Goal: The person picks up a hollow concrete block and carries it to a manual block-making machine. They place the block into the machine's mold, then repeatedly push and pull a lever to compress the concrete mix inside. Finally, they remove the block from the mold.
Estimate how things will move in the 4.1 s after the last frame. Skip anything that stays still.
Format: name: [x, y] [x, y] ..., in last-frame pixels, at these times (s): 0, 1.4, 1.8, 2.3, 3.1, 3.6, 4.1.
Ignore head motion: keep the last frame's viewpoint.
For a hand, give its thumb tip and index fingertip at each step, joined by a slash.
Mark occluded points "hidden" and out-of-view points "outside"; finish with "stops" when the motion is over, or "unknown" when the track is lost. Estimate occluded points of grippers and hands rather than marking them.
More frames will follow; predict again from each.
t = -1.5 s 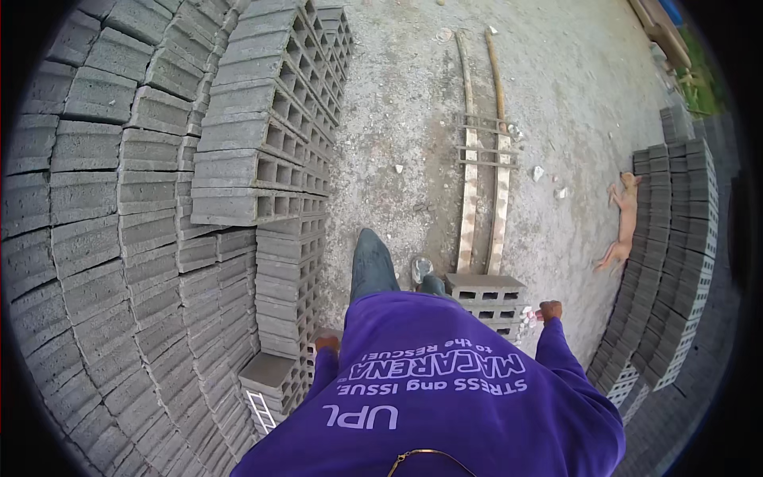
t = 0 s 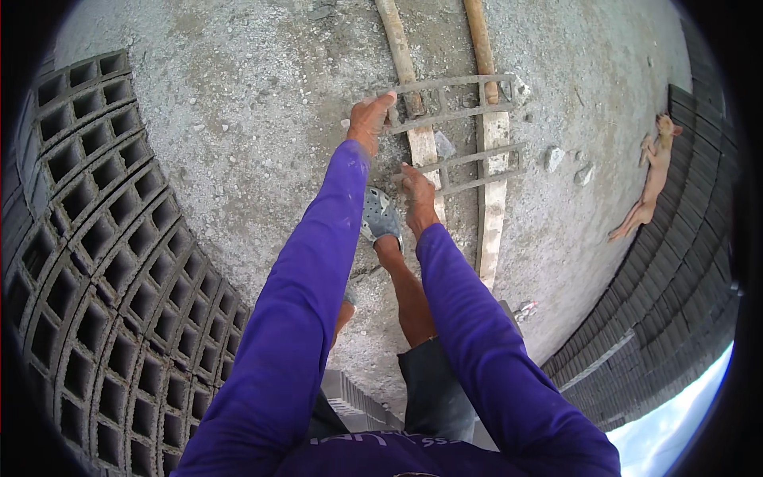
bundle of cement-coated metal mold frames: [451, 101] [38, 317] [84, 114] [61, 116] [76, 141] [69, 151] [99, 169]

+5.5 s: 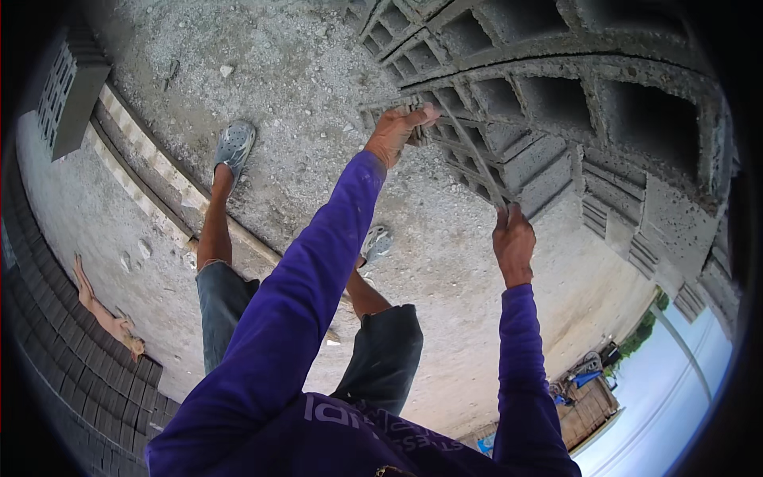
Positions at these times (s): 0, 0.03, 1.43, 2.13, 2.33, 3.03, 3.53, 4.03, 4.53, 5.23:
bundle of cement-coated metal mold frames: [403, 122] [401, 122] [373, 86] [375, 85] [378, 89] [375, 85] [371, 76] [338, 60] [341, 55] [296, 79]
ladder-shaped metal mold frame: [472, 153] [478, 152] [509, 129] [477, 137] [516, 132] [464, 184] [458, 183] [455, 61] [495, 52] [443, 201]
left hand: [434, 107]/[435, 107] [431, 109]/[432, 109] [406, 69]/[410, 70] [406, 70]/[409, 66] [410, 70]/[410, 67] [409, 71]/[415, 67] [403, 62]/[408, 68] [371, 39]/[382, 51] [372, 27]/[382, 35] [304, 62]/[315, 67]
right hand: [501, 211]/[509, 208] [501, 216]/[508, 213] [501, 206]/[505, 204] [492, 208]/[498, 213] [501, 204]/[506, 206] [474, 237]/[480, 247] [459, 237]/[460, 239] [469, 145]/[473, 142] [472, 146]/[477, 142] [450, 275]/[449, 274]

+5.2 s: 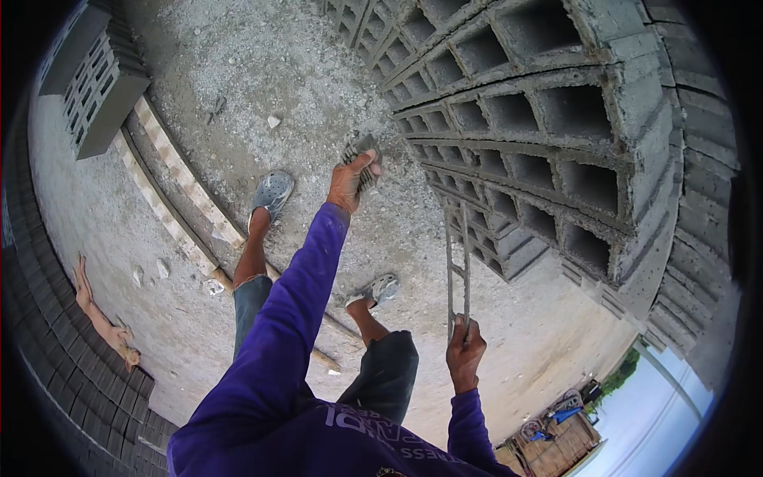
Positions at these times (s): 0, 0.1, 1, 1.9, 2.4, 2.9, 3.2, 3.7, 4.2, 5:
bundle of cement-coated metal mold frames: [361, 163] [347, 174] [507, 268] [554, 252] [567, 257] [513, 203] [535, 134] [552, 122] [551, 121] [506, 37]
ladder-shaped metal mold frame: [458, 270] [448, 289] [696, 328] [684, 286] [692, 302] [724, 278] hidden hidden hidden [674, 62]
left hand: [371, 152]/[376, 155] [356, 163]/[362, 166] [531, 265]/[522, 256] [581, 241]/[562, 233] [585, 252]/[572, 247] [538, 178]/[529, 179] [572, 115]/[546, 116] [581, 106]/[564, 114] [583, 112]/[565, 119] [550, 31]/[529, 47]
right hand: [459, 319]/[458, 318] [450, 339]/[449, 339] [668, 341]/[651, 353] [657, 307]/[638, 324] [671, 315]/[652, 325] [711, 278]/[690, 303] unknown

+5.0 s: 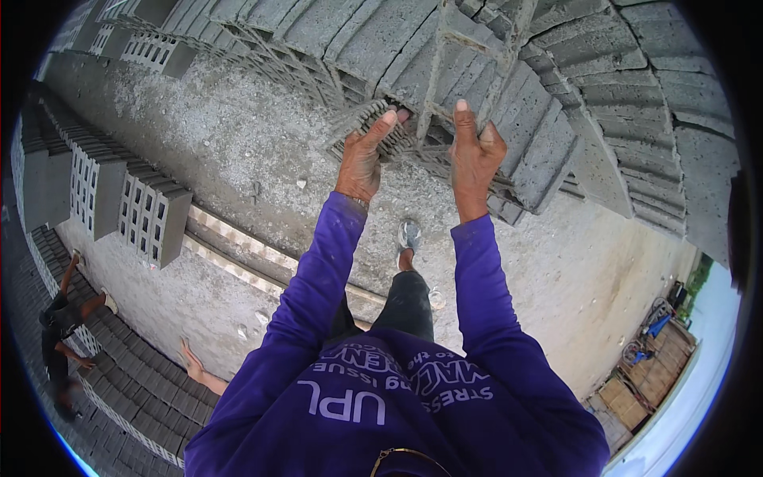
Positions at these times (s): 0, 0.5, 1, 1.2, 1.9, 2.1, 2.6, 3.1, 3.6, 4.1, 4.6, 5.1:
bundle of cement-coated metal mold frames: [374, 131] [379, 123] [349, 201] [341, 234] [321, 340] [299, 362] [243, 404] [274, 436] [240, 431] [180, 405] [212, 443] [94, 356]
ladder-shaped metal mold frame: [472, 57] [523, 52] [411, 203] [410, 266] [331, 325] [302, 353] hidden hidden hidden hidden hidden hidden
small bundle of metal mold frames: hidden hidden hidden hidden hidden hidden [243, 378] [274, 321] [194, 293] [149, 371] [58, 258] [88, 337]
left hand: [388, 119]/[395, 114] [390, 115]/[396, 114] [362, 198]/[364, 195] [355, 231]/[358, 225] [327, 346]/[329, 343] [304, 365]/[306, 358] [247, 408]/[247, 398] [269, 449]/[269, 446] [232, 424]/[236, 422] [182, 408]/[184, 405] [202, 444]/[205, 443] [93, 356]/[94, 354]
right hand: [469, 108]/[468, 132] [493, 91]/[493, 131] [443, 263]/[444, 259] [419, 281]/[412, 271] [325, 344]/[327, 305] [297, 367]/[290, 334] [243, 375]/[232, 354] [275, 313]/[278, 309] [183, 287]/[191, 277] [145, 366]/[144, 357] [60, 259]/[61, 252] [91, 342]/[91, 336]

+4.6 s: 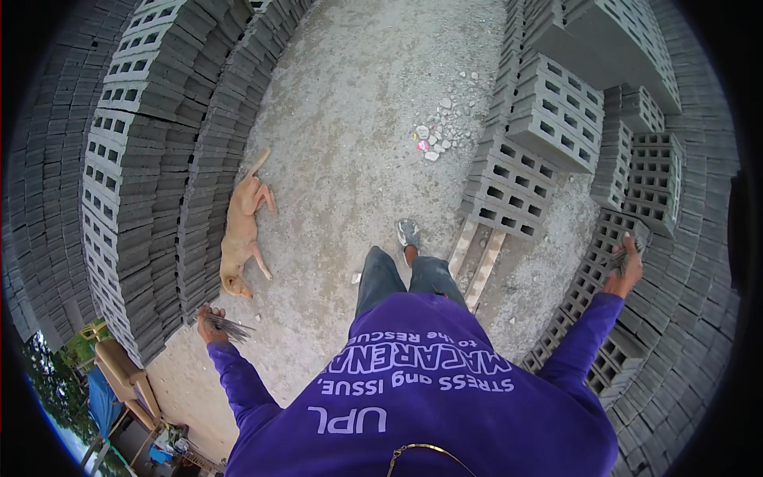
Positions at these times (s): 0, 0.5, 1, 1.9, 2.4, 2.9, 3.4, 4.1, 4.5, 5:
bundle of cement-coated metal mold frames: [227, 327] [353, 73] [305, 32] outside outside outside hidden hidden hidden hidden
small bundle of metal mold frames: [628, 250] [403, 65] outside outside outside outside hidden hidden hidden hidden
left hand: [202, 304]/[206, 304] [355, 63]/[359, 68] [273, 31]/[273, 38] outside outside outside unknown
right hand: [623, 236]/[623, 238] [413, 90]/[417, 88] outside outside outside outside unknown

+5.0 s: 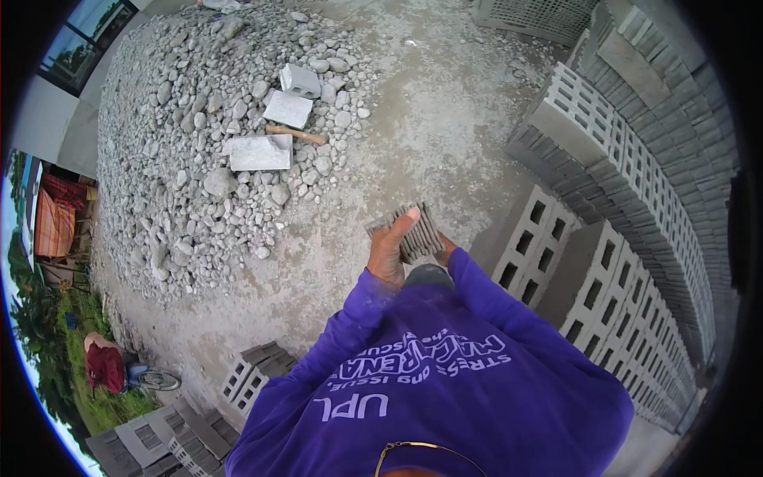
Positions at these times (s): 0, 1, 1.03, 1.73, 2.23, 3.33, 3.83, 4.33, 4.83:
bundle of cement-coated metal mold frames: [408, 235] outside outside outside outside outside stops
left hand: [417, 213]/[428, 217] outside outside outside outside outside outside outside outside
right hand: [418, 226]/[412, 233] [438, 7]/[436, 14] [440, 4]/[438, 11] outside outside outside outside outside outside

